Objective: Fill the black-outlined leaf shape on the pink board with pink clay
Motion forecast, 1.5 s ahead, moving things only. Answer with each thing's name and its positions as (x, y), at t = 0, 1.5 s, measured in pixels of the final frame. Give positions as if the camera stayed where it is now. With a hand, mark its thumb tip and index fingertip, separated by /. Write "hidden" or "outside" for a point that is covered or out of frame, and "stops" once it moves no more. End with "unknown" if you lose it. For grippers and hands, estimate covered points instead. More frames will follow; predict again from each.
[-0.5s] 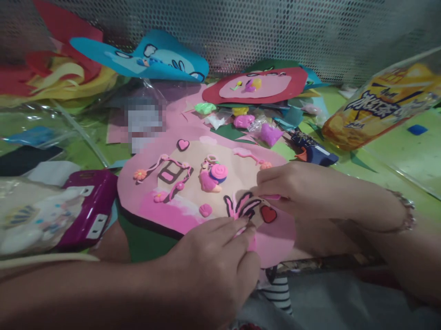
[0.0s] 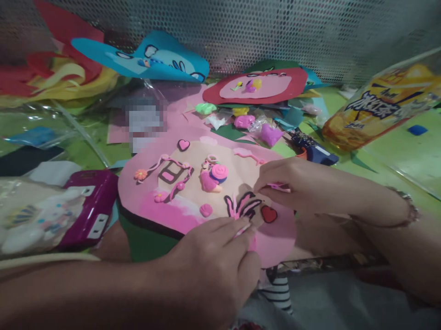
piece of pink clay: (278, 187) (277, 206)
right hand: (262, 189)/(260, 198) (275, 210)/(278, 220)

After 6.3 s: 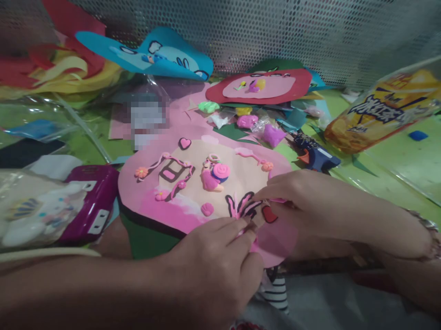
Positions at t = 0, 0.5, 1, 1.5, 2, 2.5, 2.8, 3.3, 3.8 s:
piece of pink clay: hidden (281, 196) (279, 202) (276, 207) (275, 208) (272, 211) (274, 208) (277, 194) (306, 209)
left hand: (251, 275)/(250, 266) (251, 275)/(251, 264) (252, 273)/(250, 265) (249, 270)/(251, 263) (249, 271)/(250, 266) (248, 277)/(250, 265) (246, 273)/(248, 266) (252, 266)/(253, 260) (257, 214)/(246, 224)

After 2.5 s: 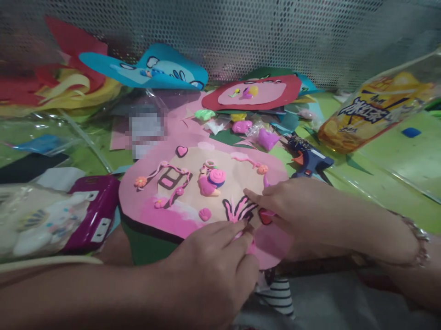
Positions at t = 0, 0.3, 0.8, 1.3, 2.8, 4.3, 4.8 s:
small clear bag of black clay: hidden hidden hidden (239, 232) (241, 237) (239, 241) (241, 229)
piece of pink clay: (269, 214) (270, 210) (272, 196) (296, 210) (315, 232) hidden (297, 220)
left hand: (246, 279)/(248, 268) (243, 276)/(246, 269) (249, 268)/(250, 263) (251, 216)/(242, 227) (256, 223)/(242, 233) (254, 222)/(243, 239) (251, 238)/(253, 221)
right hand: (272, 234)/(248, 200) (272, 222)/(251, 202) (270, 194)/(247, 192) (271, 212)/(250, 220) (270, 226)/(232, 226) (268, 225)/(254, 230) (270, 212)/(248, 225)

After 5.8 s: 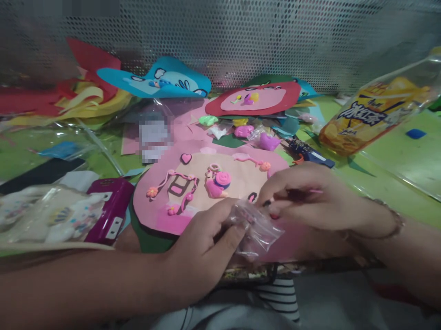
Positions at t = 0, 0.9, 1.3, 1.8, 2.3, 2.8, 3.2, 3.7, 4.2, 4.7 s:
small clear bag of black clay: (253, 231) (258, 311) (255, 300) (251, 291) stops
piece of pink clay: (314, 192) (277, 180) (283, 177) (278, 173) (279, 173) (280, 172) (280, 171) (282, 171) stops
left hand: (246, 225)/(258, 226) (260, 285)/(245, 300) (253, 283)/(267, 261) (246, 278)/(259, 246) (247, 277)/(257, 251) stops
right hand: (266, 205)/(263, 209) (262, 185)/(256, 194) (252, 182)/(283, 197) (257, 184)/(261, 191) (260, 188)/(256, 194) (254, 182)/(267, 196) (258, 188)/(258, 193) (254, 181)/(259, 194) (255, 182)/(252, 189) (256, 178)/(253, 187)

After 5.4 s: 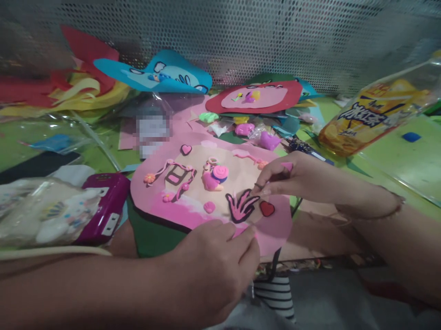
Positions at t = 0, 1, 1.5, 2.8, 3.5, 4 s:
piece of pink clay: (287, 167) (289, 163) (289, 161) (294, 162) (294, 157) (289, 158)
small bit of black clay: (256, 191) (271, 188) (274, 187) (270, 181) hidden hidden
right hand: (258, 193)/(257, 195) (261, 201)/(268, 198) (266, 202)/(272, 195) (267, 184)/(267, 198) (271, 184)/(273, 185) (267, 180)/(265, 199)

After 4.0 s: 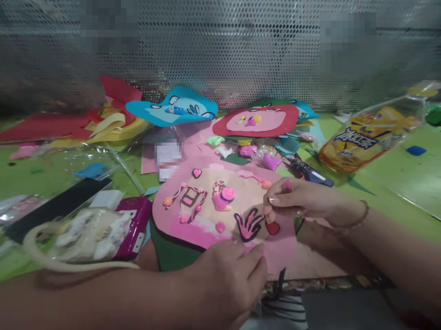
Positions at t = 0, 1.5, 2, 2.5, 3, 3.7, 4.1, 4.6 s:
piece of pink clay: (287, 185) (287, 186) (286, 186) (286, 185) (279, 196) (276, 202) stops
left hand: (260, 296)/(267, 267) (262, 310)/(272, 286) (265, 296)/(277, 268) (261, 298)/(279, 262) (262, 290)/(267, 253) (261, 286)/(267, 253) (254, 289)/(265, 256) (256, 291)/(266, 256)
right hand: (269, 205)/(269, 220) (260, 207)/(267, 217) (262, 209)/(268, 218) (262, 213)/(256, 214) (262, 220)/(251, 222) (258, 217)/(262, 226) (256, 218)/(262, 229) (257, 217)/(251, 220)

